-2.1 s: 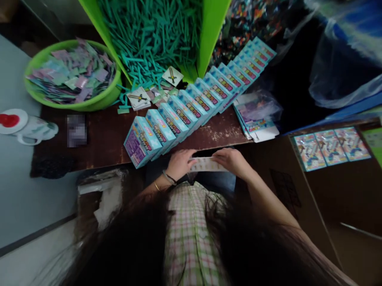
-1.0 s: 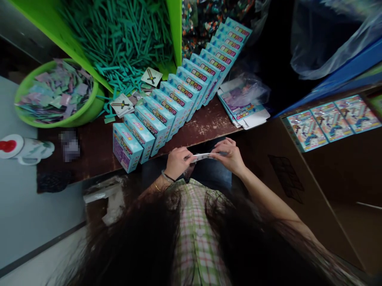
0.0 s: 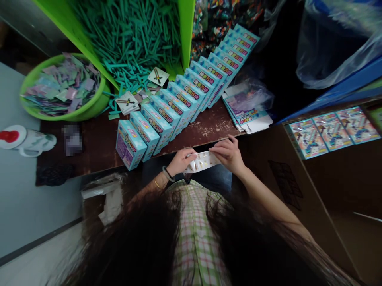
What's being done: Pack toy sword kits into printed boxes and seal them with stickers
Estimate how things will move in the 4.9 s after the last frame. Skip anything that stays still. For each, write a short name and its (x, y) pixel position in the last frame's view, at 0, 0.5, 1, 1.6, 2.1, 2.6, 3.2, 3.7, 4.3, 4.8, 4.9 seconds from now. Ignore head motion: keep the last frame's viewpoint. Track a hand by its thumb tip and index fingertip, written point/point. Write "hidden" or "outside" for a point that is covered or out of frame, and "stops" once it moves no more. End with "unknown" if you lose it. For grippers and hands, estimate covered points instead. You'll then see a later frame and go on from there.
white sticker sheet: (202, 161) (201, 164) (205, 164) (203, 167) (202, 159) (202, 156) (205, 154) (216, 167) (196, 155) (202, 156) (202, 158)
left hand: (197, 156)/(196, 159) (197, 156)/(192, 160) (196, 156)/(192, 161) (191, 161)/(186, 165) (189, 154)/(185, 160) (191, 151)/(186, 153) (195, 144)/(188, 152) (193, 146)/(189, 155) (192, 142)/(188, 152) (187, 143)/(183, 154) (186, 144)/(182, 155)
right hand: (211, 152)/(206, 152) (205, 152)/(197, 145) (206, 133)/(214, 107) (200, 75)/(203, 53) (205, 67)/(210, 62) (204, 149)/(203, 149) (207, 154)/(202, 142) (209, 145)/(210, 118) (198, 150)/(189, 142) (218, 59)/(238, 27) (214, 56)/(236, 22)

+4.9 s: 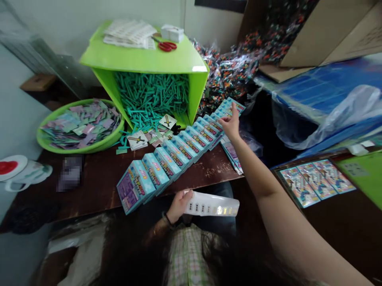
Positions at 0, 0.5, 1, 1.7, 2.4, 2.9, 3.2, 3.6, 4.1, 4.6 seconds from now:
white sticker sheet: (211, 205) (204, 200) (202, 200) (209, 187) (213, 204) (222, 220) (214, 204) (206, 195) (207, 190) (214, 192)
left hand: (196, 189)/(189, 198) (190, 186)/(183, 196) (188, 186)/(182, 196) (199, 186)/(194, 193) (210, 190)/(198, 199) (210, 191)/(194, 200) (205, 190)/(193, 199) (196, 183)/(186, 193) (197, 179)/(190, 189) (196, 181)/(191, 191)
right hand: (217, 116)/(232, 99) (230, 111)/(247, 94) (230, 112)/(238, 102) (211, 159)/(207, 153) (213, 193)/(208, 193) (213, 180)/(211, 168) (240, 115)/(253, 103) (233, 108)/(241, 97) (234, 104)/(240, 96) (228, 186)/(228, 190)

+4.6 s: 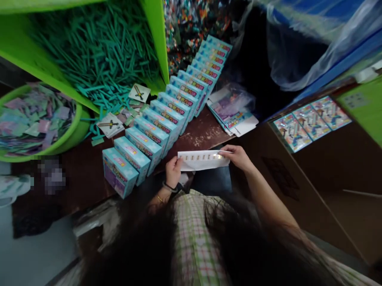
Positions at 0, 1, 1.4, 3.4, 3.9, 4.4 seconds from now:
white sticker sheet: (203, 160) (202, 182) (197, 182) hidden hidden hidden
left hand: (183, 155)/(181, 165) (202, 170)/(200, 172) (196, 167)/(195, 170) unknown
right hand: (217, 152)/(218, 155) (216, 159)/(219, 167) (215, 164)/(213, 164) (215, 42)/(218, 11) (217, 41)/(222, 15) (162, 38)/(171, 37)

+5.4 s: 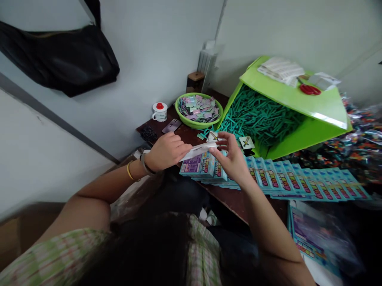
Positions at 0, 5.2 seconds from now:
white sticker sheet: (198, 150) (215, 104)
row of turquoise printed boxes: (272, 178) (286, 166)
right hand: (207, 148)/(215, 137) (293, 175)/(283, 168)

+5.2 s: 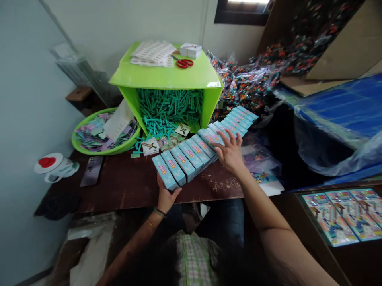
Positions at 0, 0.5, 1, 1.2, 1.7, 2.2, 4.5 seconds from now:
right hand: (216, 145)/(209, 143) (226, 144)/(220, 141) (220, 150)/(218, 144) (215, 156)/(210, 152) (198, 169)/(192, 161) (165, 180)/(166, 160) (201, 157)/(198, 151)

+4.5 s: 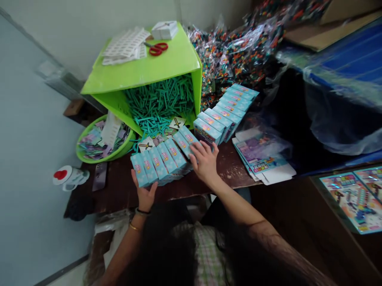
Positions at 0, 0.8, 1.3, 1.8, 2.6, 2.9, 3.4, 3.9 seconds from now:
row of turquoise printed boxes: (192, 141) (199, 134) (196, 135) (196, 135) (193, 135) (193, 135) (192, 134) (196, 135)
left hand: (158, 180)/(132, 168) (194, 151)/(197, 139) (189, 154)/(192, 143) (188, 157)/(191, 144) (191, 158)/(191, 144) (191, 158)/(192, 145) (190, 158)/(191, 145) (173, 144)/(179, 145)
right hand: (192, 152)/(189, 146) (203, 140)/(199, 139) (202, 137)/(200, 139) (192, 136)/(194, 136) (193, 133)/(195, 136) (196, 131)/(197, 124) (194, 133)/(194, 131) (192, 145)/(191, 141)

